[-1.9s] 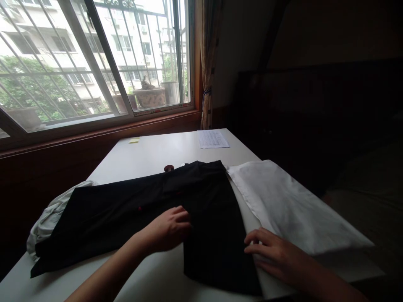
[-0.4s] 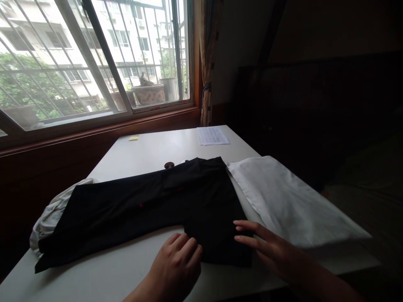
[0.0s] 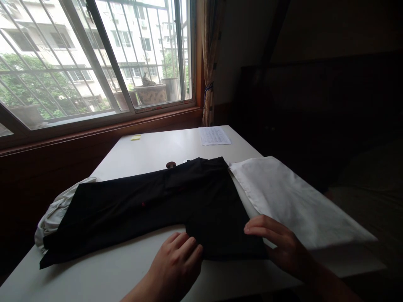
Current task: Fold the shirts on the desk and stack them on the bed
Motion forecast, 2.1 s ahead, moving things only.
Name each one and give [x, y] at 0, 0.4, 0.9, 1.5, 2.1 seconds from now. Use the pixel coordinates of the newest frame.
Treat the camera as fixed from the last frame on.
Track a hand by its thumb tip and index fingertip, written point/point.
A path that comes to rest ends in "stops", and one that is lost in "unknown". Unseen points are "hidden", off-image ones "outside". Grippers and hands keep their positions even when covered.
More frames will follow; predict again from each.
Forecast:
black shirt: [159, 200] [143, 200] stops
left hand: [194, 253]/[200, 260] [184, 197]/[187, 195] [183, 192]/[185, 186] [200, 217]/[206, 205] [212, 206]/[215, 195]
right hand: [256, 239]/[245, 234] [229, 181]/[226, 180] [212, 179]/[211, 171] [214, 180]/[211, 171] [199, 159]/[201, 155]

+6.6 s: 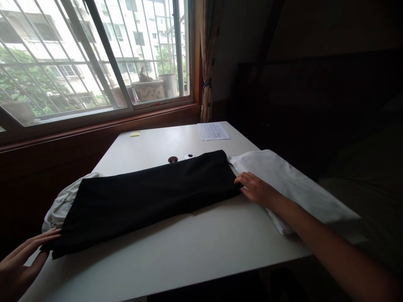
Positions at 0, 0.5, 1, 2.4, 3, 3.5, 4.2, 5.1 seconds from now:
black shirt: [148, 197] [148, 194] [149, 191] [153, 195] [151, 195] [150, 195] [151, 198] [168, 193]
right hand: [243, 188]/[236, 186] [217, 184]/[213, 184] [220, 184]/[215, 185] [248, 191]/[244, 194] [246, 196]/[240, 194] [242, 195]/[232, 193] [230, 187]/[231, 175] [241, 160]/[243, 146]

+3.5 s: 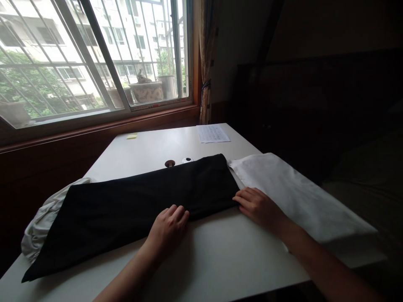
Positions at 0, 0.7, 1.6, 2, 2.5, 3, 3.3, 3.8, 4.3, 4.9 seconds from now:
black shirt: [142, 204] [143, 208] [162, 201] [175, 202] [169, 203] [174, 203] stops
left hand: [182, 221]/[187, 219] [177, 229]/[180, 231] [186, 227]/[190, 216] [178, 225]/[180, 205] [190, 253]/[200, 224] [171, 215]/[173, 199] [161, 209]/[160, 194] [189, 230]/[194, 210] [154, 198]/[154, 185] [133, 188]/[131, 178]
right hand: [243, 203]/[232, 201] [230, 194]/[231, 181] [242, 165]/[244, 150] [253, 168]/[252, 153] [214, 184]/[208, 172] [205, 197]/[203, 183] [204, 196]/[202, 183] [205, 196]/[201, 184] [195, 217]/[187, 199] [206, 179]/[207, 169]

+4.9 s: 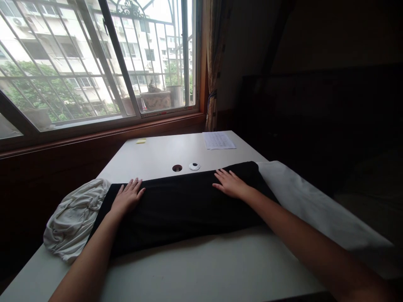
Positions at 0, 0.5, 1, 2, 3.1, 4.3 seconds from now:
black shirt: [184, 207] [186, 206] [189, 207] [192, 204] [186, 208] [189, 206]
left hand: [143, 190]/[141, 180] [138, 188]/[136, 179] [118, 200]/[116, 188] [158, 250]/[164, 224] [126, 238]/[123, 220] [164, 194]/[163, 182]
right hand: [213, 184]/[214, 174] [245, 173]/[246, 167] [245, 173]/[246, 167] [244, 174]/[246, 167] [197, 249]/[185, 229] [196, 248]/[185, 225]

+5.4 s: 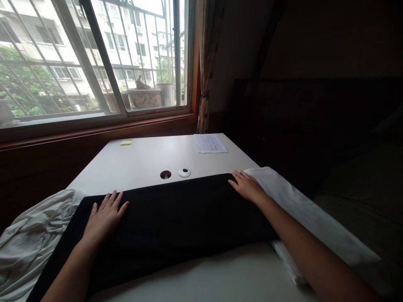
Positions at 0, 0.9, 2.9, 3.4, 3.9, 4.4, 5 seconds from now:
black shirt: [164, 226] [181, 220] [180, 221] [176, 220] stops
left hand: [121, 206]/[122, 193] [112, 235]/[113, 215] [57, 282]/[53, 265] [177, 265]/[185, 238] [154, 259]/[161, 255] [147, 274]/[157, 278] [118, 250]/[124, 231]
right hand: [229, 180]/[231, 172] [237, 179]/[234, 176] [249, 194]/[240, 175] [250, 193]/[240, 177] [229, 212]/[225, 205] [242, 232]/[232, 236] [257, 237]/[254, 241]

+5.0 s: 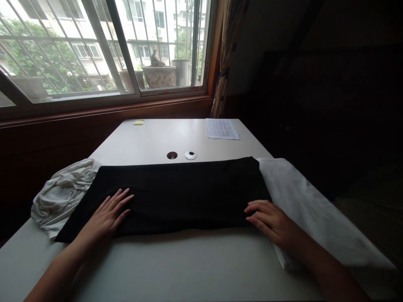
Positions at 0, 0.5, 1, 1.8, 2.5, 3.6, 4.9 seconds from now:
black shirt: [175, 195] [175, 196] [173, 196] [184, 197] [145, 204] [180, 203] [181, 203]
left hand: [127, 210]/[133, 197] [117, 206]/[119, 190] [116, 207]/[118, 190] [96, 228]/[105, 212] [96, 228]/[105, 212] [109, 227]/[118, 216] [141, 176]/[142, 171]
right hand: [253, 221]/[250, 225] [262, 196]/[269, 193] [254, 191]/[259, 177] [286, 164]/[287, 148] [110, 205]/[108, 185] [222, 187]/[216, 179] [164, 254]/[162, 251]

